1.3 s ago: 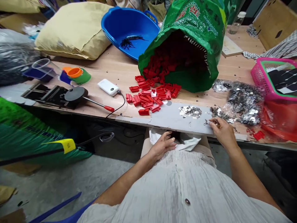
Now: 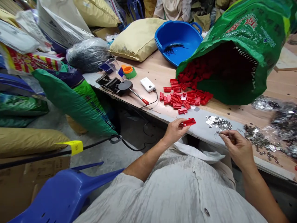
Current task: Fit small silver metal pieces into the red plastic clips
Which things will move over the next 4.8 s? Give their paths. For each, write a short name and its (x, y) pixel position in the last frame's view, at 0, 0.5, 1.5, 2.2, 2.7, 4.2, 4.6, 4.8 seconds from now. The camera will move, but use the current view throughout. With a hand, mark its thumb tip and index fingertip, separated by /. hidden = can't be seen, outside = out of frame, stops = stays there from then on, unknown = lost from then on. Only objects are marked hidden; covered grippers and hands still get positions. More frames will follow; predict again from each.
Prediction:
red plastic clip: (188, 123) (199, 131) (202, 135) (202, 137) (202, 140) (193, 130) (196, 131) (197, 131)
small yellow-handled pick tool: (226, 134) (211, 132) (213, 132) (214, 132) (214, 136) (215, 125) (216, 128) (215, 133)
left hand: (189, 126)/(188, 121) (200, 136)/(200, 131) (205, 141)/(205, 134) (205, 142)/(206, 135) (204, 143)/(206, 138) (189, 126)/(194, 128) (195, 129)/(196, 125) (199, 131)/(199, 122)
right hand: (222, 136)/(222, 134) (209, 133)/(205, 131) (210, 134)/(209, 133) (207, 136)/(211, 137) (206, 138)/(212, 139) (212, 127)/(211, 127) (211, 129)/(211, 131) (207, 132)/(207, 134)

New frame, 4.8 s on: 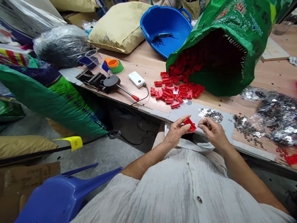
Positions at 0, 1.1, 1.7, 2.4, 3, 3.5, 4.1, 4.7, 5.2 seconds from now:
red plastic clip: (190, 125) (191, 123) (191, 123) (189, 123) (188, 120) (188, 120) (189, 123) (191, 126) (189, 135)
small yellow-handled pick tool: (207, 125) (207, 126) hidden hidden (197, 126) (193, 125) hidden hidden hidden
left hand: (191, 125)/(191, 116) (192, 125)/(193, 117) (194, 128)/(192, 119) (193, 128)/(192, 118) (192, 126)/(194, 120) (192, 126)/(194, 120) (191, 120)/(189, 121) (189, 120)/(191, 124) (189, 129)/(186, 133)
right hand: (199, 125)/(199, 127) (200, 130)/(201, 124) (198, 131)/(194, 130) (202, 128)/(196, 121) (197, 127)/(193, 125) (195, 126)/(192, 126) (199, 130)/(195, 121) (197, 130)/(193, 123) (207, 129)/(200, 125)

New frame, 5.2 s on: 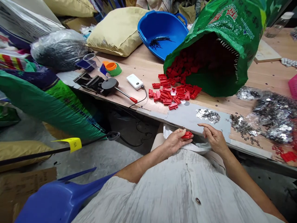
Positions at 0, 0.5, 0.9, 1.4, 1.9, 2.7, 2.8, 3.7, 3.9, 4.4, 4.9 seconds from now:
red plastic clip: (173, 107) (173, 107) (175, 106) (183, 113) (192, 127) (194, 132) (194, 132) (194, 136) (194, 135) (195, 139) (195, 132)
small yellow-handled pick tool: hidden (233, 122) (258, 130) (241, 130) (242, 131) (207, 129) (206, 130) (204, 133) (209, 128) (204, 130) (208, 128)
left hand: (187, 130)/(184, 133) (183, 127)/(184, 122) (175, 111)/(173, 105) (183, 114)/(180, 106) (193, 127)/(192, 119) (194, 127)/(200, 128) (194, 127)/(199, 128) (196, 130)/(201, 130) (195, 129)/(200, 124) (198, 132)/(200, 128) (199, 137)/(201, 128)
right hand: (204, 129)/(198, 126) (234, 125)/(230, 120) (250, 127)/(249, 126) (237, 130)/(236, 128) (235, 129)/(236, 128) (202, 130)/(199, 128) (202, 130)/(198, 129) (201, 134)/(196, 132) (205, 129)/(201, 128) (198, 134)/(202, 135) (200, 130)/(204, 130)

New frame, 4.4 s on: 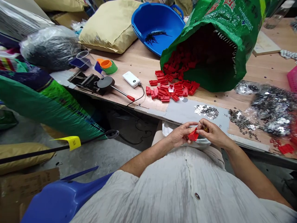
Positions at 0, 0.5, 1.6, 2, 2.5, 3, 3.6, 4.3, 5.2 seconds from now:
red plastic clip: (193, 135) (193, 128) (188, 127) (185, 125) (185, 122) (186, 120) (185, 121) (185, 118) (185, 118)
small yellow-handled pick tool: (203, 126) (206, 124) (204, 115) (205, 115) (206, 114) (200, 126) (201, 121) (195, 123) (191, 123)
left hand: (196, 128)/(199, 124) (198, 133)/(199, 125) (189, 131)/(189, 123) (187, 128)/(186, 117) (186, 123)/(185, 114) (187, 122)/(188, 113) (190, 125)/(189, 116) (188, 123)/(191, 116) (188, 123)/(190, 117)
right hand: (196, 130)/(201, 131) (198, 126)/(202, 126) (199, 118)/(198, 116) (198, 111)/(197, 112) (199, 117)/(197, 116) (193, 126)/(190, 126) (198, 124)/(193, 116) (194, 124)/(190, 122) (192, 123)/(189, 123)

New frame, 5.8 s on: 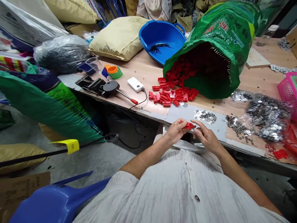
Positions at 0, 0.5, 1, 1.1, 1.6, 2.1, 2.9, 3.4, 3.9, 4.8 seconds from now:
red plastic clip: (188, 126) (189, 127) (188, 129) (187, 129) (187, 133) (184, 135) hidden hidden hidden hidden
red plastic clip: (175, 103) (175, 103) (175, 103) (175, 103) (175, 103) (175, 103) (175, 103) (176, 103) (185, 115) (193, 128)
small yellow-handled pick tool: hidden hidden hidden hidden hidden hidden (230, 121) (227, 125) (218, 124) (203, 127)
left hand: (188, 122)/(185, 125) (187, 121)/(190, 124) (187, 124)/(187, 126) (186, 124)/(186, 127) (186, 129)/(185, 132) (189, 138)/(185, 135) (186, 138)/(187, 136) (179, 106)/(176, 96) (187, 122)/(184, 109) (191, 133)/(194, 122)
right hand: (195, 131)/(191, 122) (195, 130)/(190, 124) (195, 129)/(190, 127) (193, 131)/(191, 125) (190, 135)/(191, 133) (227, 122)/(227, 120) (226, 122)/(228, 122) (222, 125)/(224, 124) (212, 125)/(212, 125) (199, 128)/(196, 127)

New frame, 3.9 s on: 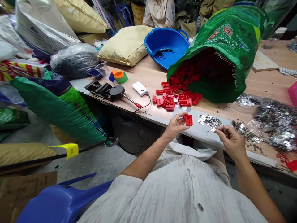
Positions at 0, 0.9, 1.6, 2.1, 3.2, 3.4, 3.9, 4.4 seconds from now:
red plastic clip: (188, 120) (197, 134) (198, 135) (198, 138) (196, 140) (197, 142) (191, 134) (189, 132)
small yellow-handled pick tool: (224, 130) (208, 133) (210, 131) (207, 130) (208, 136) (207, 137) (207, 123) (206, 127)
left hand: (190, 128)/(187, 113) (195, 139)/(198, 128) (196, 141)/(198, 130) (198, 141)/(201, 131) (199, 144)/(200, 138) (199, 148)/(199, 139) (193, 137)/(192, 129) (191, 136)/(191, 127)
right hand: (216, 131)/(217, 131) (203, 134)/(200, 133) (204, 132)/(204, 132) (202, 134)/(206, 135) (201, 140)/(201, 136) (202, 143)/(200, 138) (205, 124)/(202, 124) (204, 121)/(204, 122)

